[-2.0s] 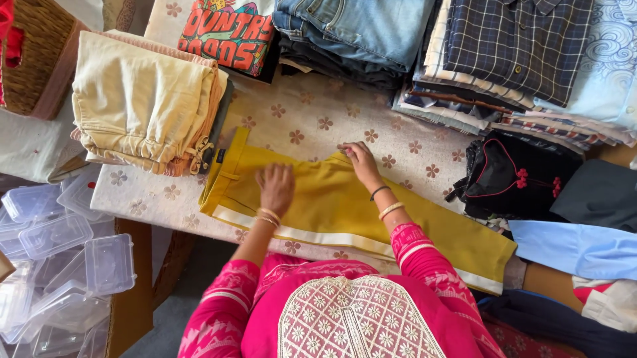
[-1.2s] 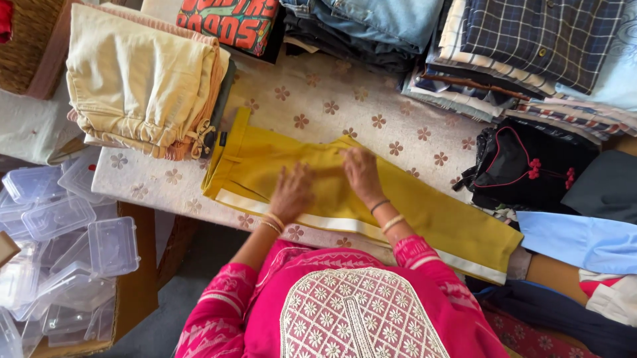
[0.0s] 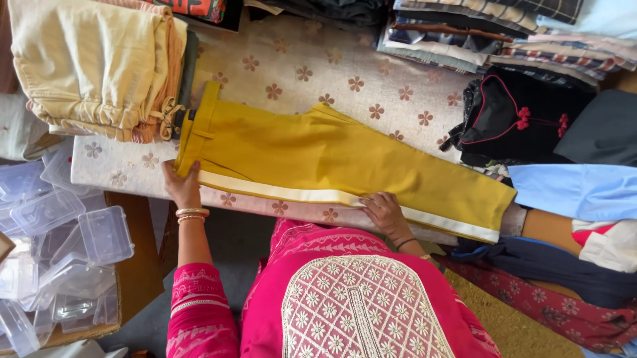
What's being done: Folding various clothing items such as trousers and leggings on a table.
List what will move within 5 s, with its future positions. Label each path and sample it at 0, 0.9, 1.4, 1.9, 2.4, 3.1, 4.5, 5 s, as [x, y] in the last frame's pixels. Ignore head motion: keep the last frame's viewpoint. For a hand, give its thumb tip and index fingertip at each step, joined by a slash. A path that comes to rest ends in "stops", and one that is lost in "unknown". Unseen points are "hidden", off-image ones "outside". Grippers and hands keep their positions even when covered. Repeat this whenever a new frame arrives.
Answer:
mustard yellow trousers with white stripe: [333, 162] [345, 173] [343, 170] [344, 174] [344, 173] [312, 163] [343, 159] [343, 160]
left hand: [200, 163]/[183, 164] [325, 201]/[329, 178] [325, 208]/[335, 188] [316, 192]/[313, 162] [323, 189]/[313, 158] [328, 208]/[336, 202] [472, 190]/[478, 151] [437, 229]/[453, 203]
right hand: [363, 212]/[363, 200] [480, 211]/[511, 209] [479, 214]/[505, 214] [487, 216]/[491, 219] [499, 212]/[507, 210] [430, 167]/[435, 149] [386, 170]/[401, 152] [402, 210]/[399, 209]

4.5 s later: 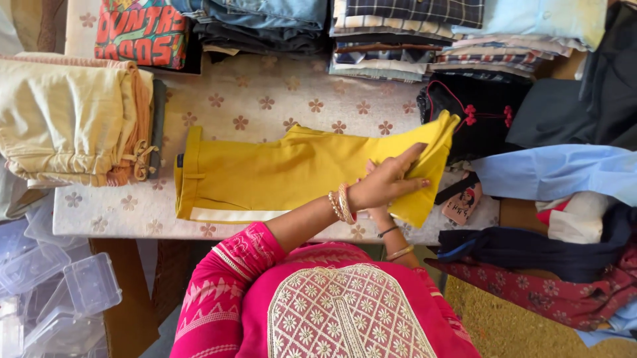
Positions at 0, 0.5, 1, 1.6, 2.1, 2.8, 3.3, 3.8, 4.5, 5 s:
mustard yellow trousers with white stripe: [314, 174] [319, 176] [333, 178] [353, 175] [354, 162] [434, 140] [362, 162] [328, 163] stops
left hand: [428, 186]/[429, 150] [413, 230]/[426, 203] [365, 146]/[363, 132] [375, 131]/[381, 130] [336, 93]/[338, 86] [419, 59]/[429, 35] [262, 147]/[271, 145] [278, 191]/[272, 176] [301, 218]/[303, 213] [303, 219]/[303, 214]
right hand: [360, 180]/[372, 161] [385, 217]/[382, 216] [389, 210]/[392, 209] [426, 194]/[417, 184] [437, 159]/[448, 133] [568, 136]/[590, 125] [341, 247]/[332, 229] [387, 159]/[396, 144] [388, 169]/[393, 160] [382, 145]/[385, 141]

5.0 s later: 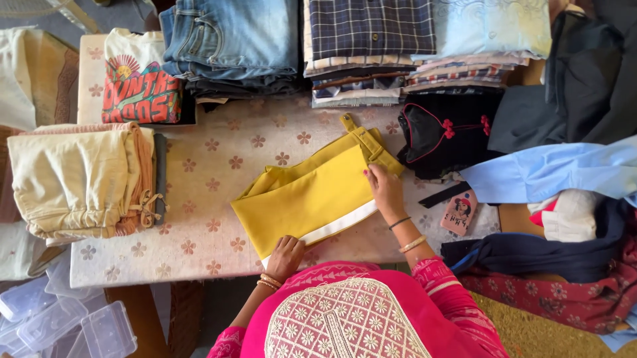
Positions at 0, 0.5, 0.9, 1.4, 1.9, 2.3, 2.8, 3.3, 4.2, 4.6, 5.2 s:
left hand: [302, 251]/[302, 246] [295, 256]/[296, 240] [285, 261]/[286, 248] [301, 212]/[291, 186] [274, 200]/[265, 187] [281, 209]/[275, 208] [270, 205]/[261, 195] [274, 204]/[267, 200] [249, 194]/[239, 190] [283, 202]/[268, 179] [255, 221]/[234, 208]
right hand: [367, 171]/[369, 167] [358, 163]/[366, 146] [362, 157]/[368, 149] [325, 188]/[331, 160] [336, 172]/[340, 153] [277, 178]/[266, 173] [276, 180]/[268, 180] [280, 188]/[282, 185] [272, 177]/[271, 167] [295, 182]/[294, 157] [330, 166]/[336, 143]

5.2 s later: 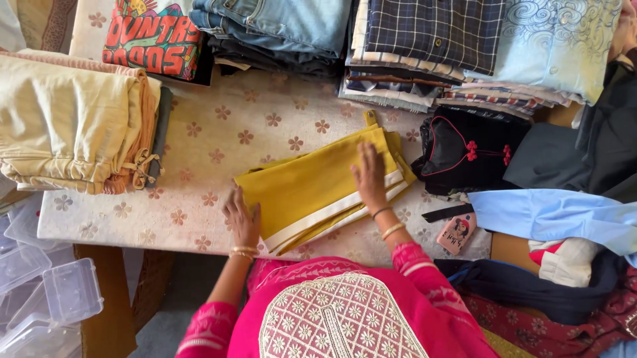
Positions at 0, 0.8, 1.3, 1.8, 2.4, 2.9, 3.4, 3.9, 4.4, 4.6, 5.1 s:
mustard yellow trousers with white stripe: [320, 189] [347, 179] [354, 166] [368, 172] [371, 171] [376, 170] [351, 177] [334, 183] stops
left hand: [259, 204]/[239, 186] [315, 198]/[299, 167] [375, 206]/[381, 185] [361, 194]/[358, 163] [329, 145]/[330, 133] [335, 151]/[328, 152] [295, 179]/[294, 165] [298, 190]/[281, 172] [310, 189]/[284, 164] stops
right hand: [351, 165]/[362, 142] [326, 179]/[317, 165] [392, 167]/[391, 160] [402, 165]/[408, 152] [340, 210]/[356, 180] [346, 188]/[355, 166] [376, 180]/[373, 159] [376, 186]/[381, 168] [340, 184]/[348, 160] [337, 171]/[347, 144] [345, 214]/[357, 186]

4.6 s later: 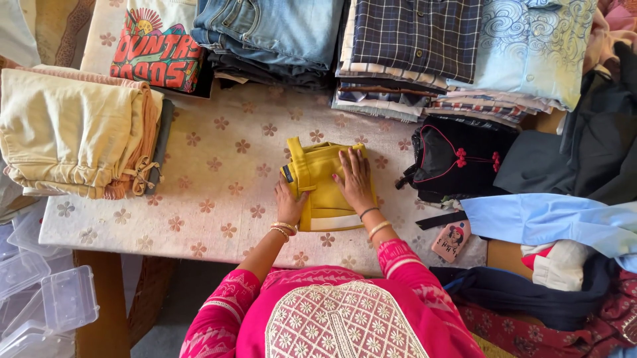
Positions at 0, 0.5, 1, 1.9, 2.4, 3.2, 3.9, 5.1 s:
mustard yellow trousers with white stripe: [330, 187] [330, 187] [326, 185] [330, 192] [303, 210] [14, 126] [39, 123] [53, 138]
left hand: [308, 193]/[281, 171] [306, 193]/[280, 171] [303, 193]/[281, 179] [306, 193]/[305, 187] [276, 220]/[275, 205] [40, 171]/[24, 165] [60, 124]/[18, 102] [63, 136]/[33, 119]
right hand: [332, 175]/[341, 149] [340, 216]/[352, 189] [355, 200]/[371, 181] [356, 207]/[358, 192] [338, 220]/[340, 194] [79, 101]/[56, 63] [109, 108]/[83, 82] [298, 218]/[297, 199]

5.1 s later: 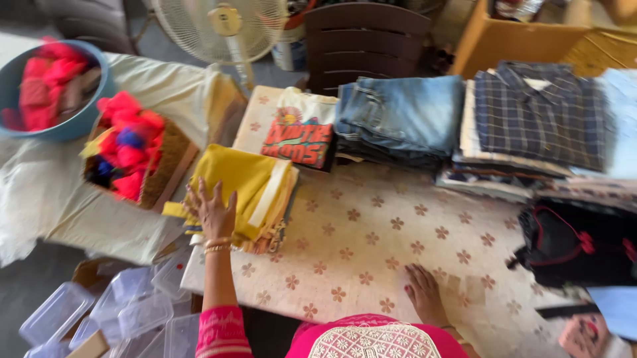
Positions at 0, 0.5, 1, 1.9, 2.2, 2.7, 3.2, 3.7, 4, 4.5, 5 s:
mustard yellow trousers with white stripe: [239, 194] [287, 200] stops
dark navy leggings: outside outside outside outside outside outside [609, 309] [464, 268] [436, 273] [418, 273] [425, 298]
left hand: [236, 194]/[221, 181] [377, 302]/[384, 282] [408, 284]/[411, 262] [425, 278]/[421, 250] [432, 277]/[427, 256] [614, 331]/[614, 332] [581, 240]/[582, 236] [458, 215]/[457, 206] [418, 217]/[417, 222] [315, 243]/[328, 249] [476, 320]/[488, 281]
right hand: [405, 286]/[405, 266] [432, 308]/[436, 288] [498, 322]/[507, 305] outside outside outside outside outside [602, 344]/[614, 334] [530, 303]/[538, 288] [498, 323]/[493, 307]

